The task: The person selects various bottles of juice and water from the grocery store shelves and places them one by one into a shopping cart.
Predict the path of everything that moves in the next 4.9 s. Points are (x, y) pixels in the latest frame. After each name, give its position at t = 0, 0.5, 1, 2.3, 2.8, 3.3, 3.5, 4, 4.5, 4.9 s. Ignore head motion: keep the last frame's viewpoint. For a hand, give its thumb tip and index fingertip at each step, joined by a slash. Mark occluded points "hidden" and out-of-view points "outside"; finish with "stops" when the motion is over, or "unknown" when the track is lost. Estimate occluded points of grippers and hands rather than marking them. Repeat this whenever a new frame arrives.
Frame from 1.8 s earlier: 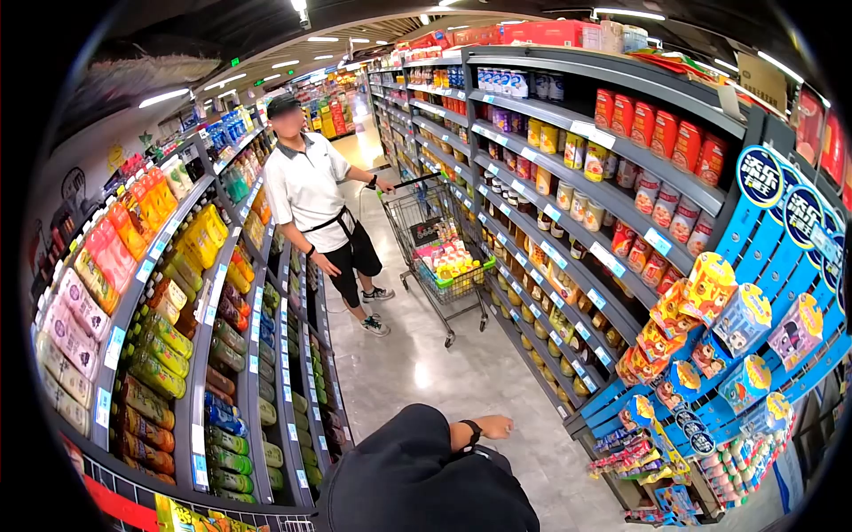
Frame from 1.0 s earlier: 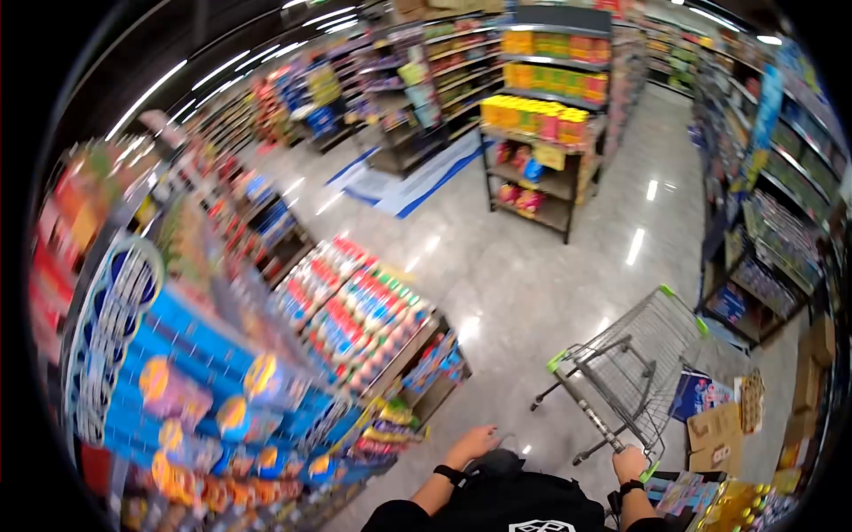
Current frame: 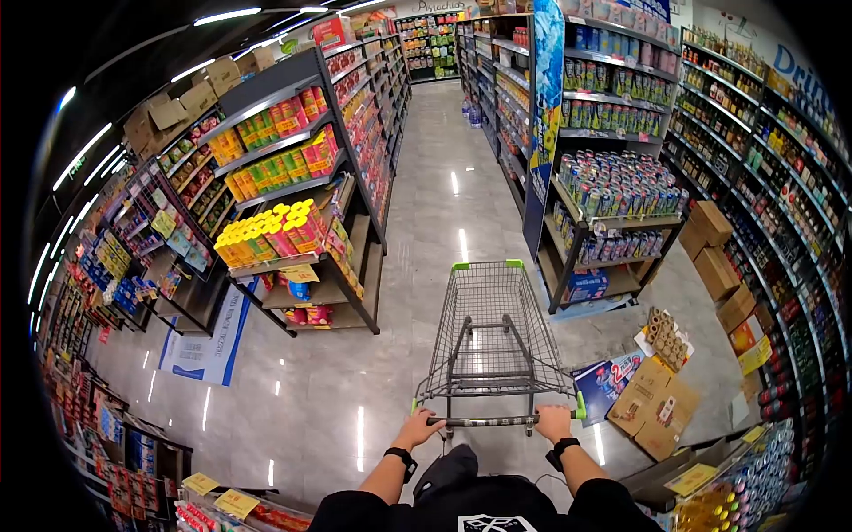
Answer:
wire shopping cart with green corners: (491, 343) (485, 285) (487, 245) (512, 200) (501, 194) (498, 191) (497, 183) (499, 179) stops
left hand: (445, 420)/(434, 412) (436, 329)/(426, 328) (445, 260)/(437, 262) (458, 199)/(463, 203) (455, 175)/(461, 181) (449, 154)/(451, 156) (445, 147)/(450, 149) (483, 110)/(488, 109) (530, 98)/(532, 99) (521, 97)/(526, 95)
right hand: (540, 419)/(539, 414) (534, 315)/(543, 306) (545, 257)/(548, 256) (487, 184)/(493, 190) (480, 177)/(485, 182) (461, 181)/(469, 183) (461, 177)/(469, 178) (465, 173)/(472, 175) (459, 155)/(461, 157) (468, 134)/(469, 135)

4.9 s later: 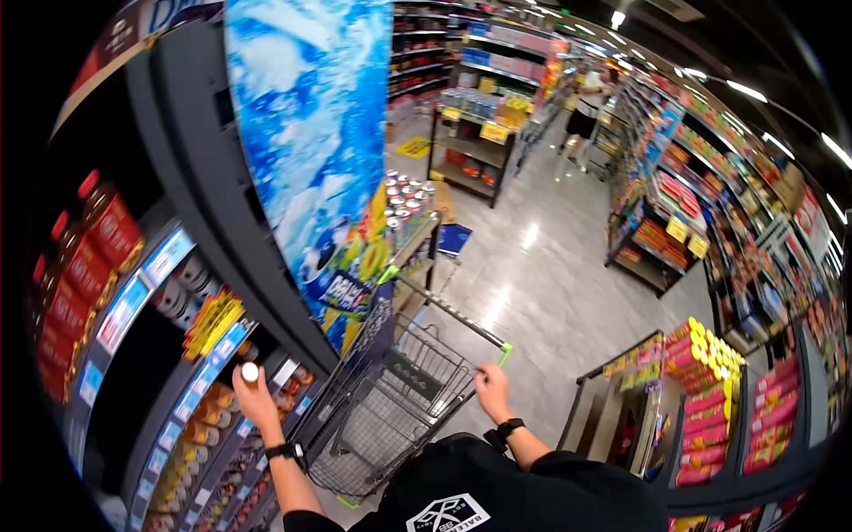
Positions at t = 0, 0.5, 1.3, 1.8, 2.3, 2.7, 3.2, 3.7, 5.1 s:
orange juice bottle with white cap: (250, 379) (353, 409) (370, 416) (370, 371) stops
orange juice bottle with white cap: hidden hidden hidden hidden hidden (220, 398) (222, 388) (384, 427) (387, 380)
left hand: (258, 367)/(240, 364) (356, 409)/(339, 395) (379, 444)/(360, 434) (385, 504)/(379, 504) (341, 470)/(327, 467) (222, 387)/(204, 386) (225, 379)/(216, 385) (385, 424)/(369, 416) (384, 481)/(376, 479)
right hand: (479, 370)/(478, 365) (368, 423)/(352, 383) (362, 404)/(367, 398) (363, 366)/(372, 360) (400, 399)/(402, 399) (442, 400)/(439, 395) (450, 405)/(446, 396) (386, 432)/(369, 406) (390, 385)/(393, 381)

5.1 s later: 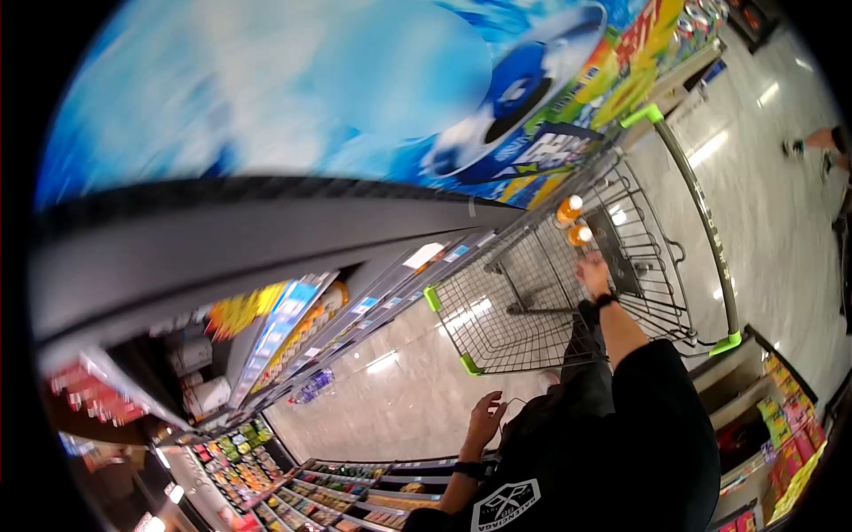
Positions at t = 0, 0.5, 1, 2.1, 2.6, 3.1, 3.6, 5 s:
orange juice bottle with white cap: (314, 307) (314, 307) (311, 327) (518, 451) (583, 386) (586, 258) stops
left hand: (504, 401)/(499, 390) (349, 361)/(325, 349) (298, 333)/(295, 324) (497, 484)/(502, 458) (524, 416)/(531, 389) (501, 408)/(497, 398) (479, 397)/(476, 384) (307, 349)/(291, 332)
right hand: (579, 258)/(585, 250) (617, 351)/(618, 343) (590, 432)/(598, 423) (513, 473)/(528, 455) (591, 388)/(607, 383) (587, 263)/(590, 251) (591, 295)/(593, 290) (583, 426)/(591, 416)

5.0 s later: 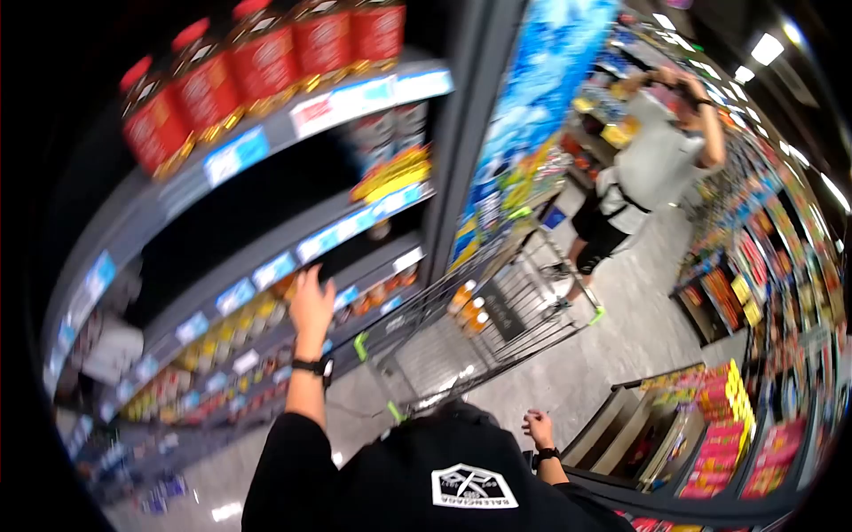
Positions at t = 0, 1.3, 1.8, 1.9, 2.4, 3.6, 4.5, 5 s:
orange juice bottle with white cap: (288, 289) (470, 359) (491, 332) stops
pale yellow juice bottle with white cap: hidden (281, 296) hidden hidden hidden (260, 313) (470, 367) (497, 349)
left hand: (329, 280)/(317, 263) (469, 371)/(469, 348) (426, 403)/(415, 399) (422, 417)/(410, 415) (423, 401)/(411, 399) (274, 307)/(262, 300) (414, 409)/(410, 394) (387, 445)/(379, 446)
right hand: (526, 413)/(527, 408) (468, 371)/(472, 351) (481, 331)/(490, 328) (475, 334)/(484, 329) (481, 340)/(484, 339) (476, 412)/(477, 402) (462, 365)/(475, 357) (491, 343)/(504, 348)

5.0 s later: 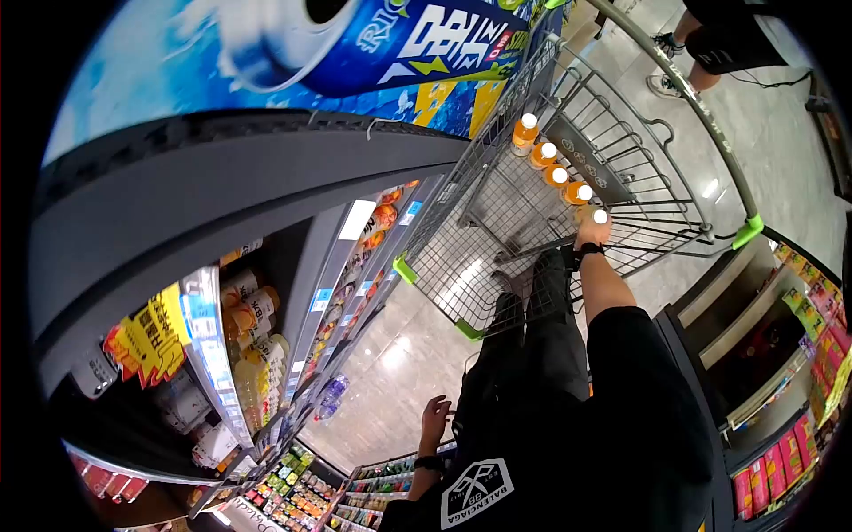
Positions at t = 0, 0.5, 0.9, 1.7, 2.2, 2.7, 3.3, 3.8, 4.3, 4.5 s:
pale yellow juice bottle with white cap: (263, 364) (263, 364) (263, 364) (315, 429) (491, 352) (598, 224) (611, 222) (604, 223) stops
left hand: (447, 398)/(444, 391) (433, 384)/(431, 375) (283, 404)/(266, 402) (321, 446)/(302, 435) (463, 409)/(459, 384) (461, 383)/(439, 358) (463, 393)/(451, 375) (362, 380)/(340, 373) (248, 388)/(247, 384) (254, 391)/(250, 387)
right hand: (580, 209)/(603, 210) (577, 227)/(584, 217) (557, 334)/(562, 322) (431, 442)/(429, 428) (483, 369)/(497, 346) (588, 212)/(605, 215) (596, 213)/(602, 215) (566, 251)/(566, 247) (497, 336)/(501, 327) (466, 370)/(472, 357)

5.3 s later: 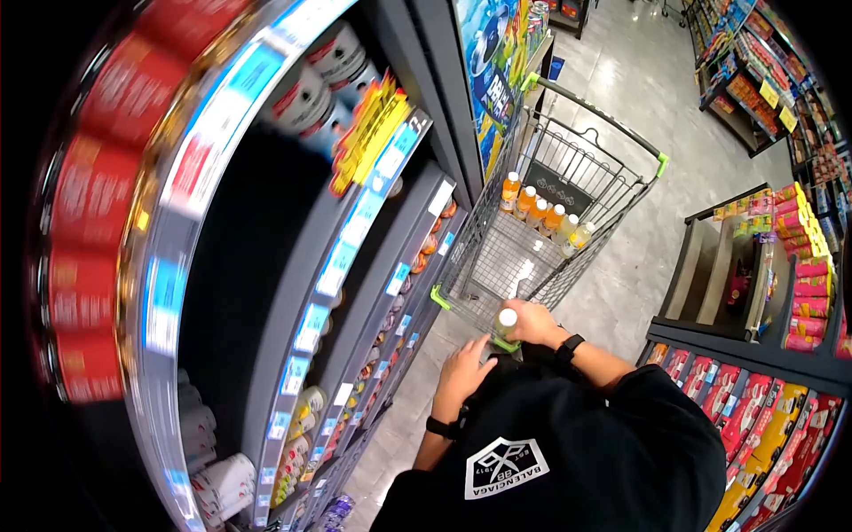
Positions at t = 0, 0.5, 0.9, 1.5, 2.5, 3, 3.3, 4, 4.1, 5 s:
pale yellow juice bottle with white cap: (506, 329) (504, 209) (501, 202) stops
pale yellow juice bottle with white cap: (304, 416) (304, 416) (304, 416) (304, 416) (429, 376) (524, 262) (517, 214) stops
left hand: (492, 356)/(483, 333) (489, 368)/(479, 364) (482, 366)/(473, 361) (355, 397)/(333, 392) (438, 381)/(418, 366) (493, 354)/(484, 344) (488, 373)/(480, 371) (462, 383)/(454, 375) (446, 392)/(437, 383) (296, 419)/(278, 428)
right hand: (506, 330)/(505, 305) (501, 209)/(508, 194) (512, 233)/(515, 228) (531, 331)/(528, 323) (457, 380)/(449, 348) (517, 264)/(528, 251) (515, 210)/(522, 204) (540, 283)/(540, 279) (538, 298)/(539, 293) (561, 347)/(558, 344)

